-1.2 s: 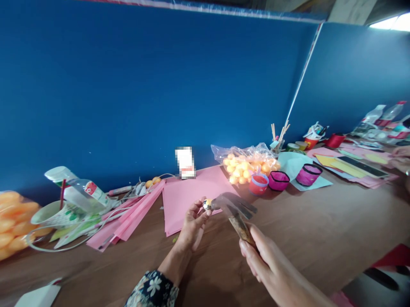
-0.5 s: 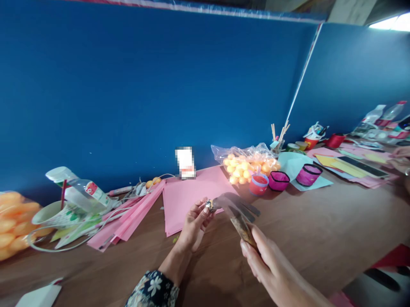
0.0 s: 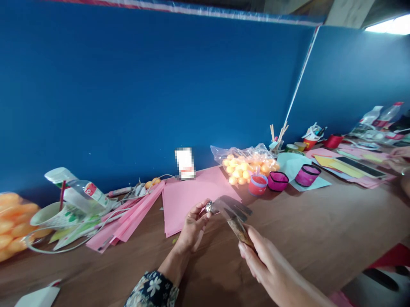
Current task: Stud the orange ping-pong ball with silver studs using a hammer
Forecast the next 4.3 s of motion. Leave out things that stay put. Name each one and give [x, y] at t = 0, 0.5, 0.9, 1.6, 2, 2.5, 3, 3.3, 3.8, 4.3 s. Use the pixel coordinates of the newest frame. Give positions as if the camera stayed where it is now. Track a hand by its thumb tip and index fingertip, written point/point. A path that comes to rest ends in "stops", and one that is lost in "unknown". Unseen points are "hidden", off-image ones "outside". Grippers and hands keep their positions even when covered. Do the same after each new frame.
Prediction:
claw hammer with wooden handle: [237, 227] [239, 222] [244, 220] [237, 225] [239, 223] [235, 227] [242, 224] [238, 226] stops
silver-studded orange ping-pong ball: [211, 207] [211, 208] [202, 203] [206, 203] stops
left hand: [211, 213]/[208, 199] [206, 208]/[208, 197] [198, 204]/[202, 199] [201, 206]/[205, 204] [203, 207]/[206, 199] stops
right hand: [247, 250]/[240, 237] [249, 247]/[243, 239] [251, 247]/[244, 244] [241, 246]/[236, 248] [244, 250]/[240, 250] [243, 250]/[237, 247] [246, 245]/[240, 247] [244, 252]/[239, 250] [244, 254]/[238, 250] [244, 251]/[237, 248]

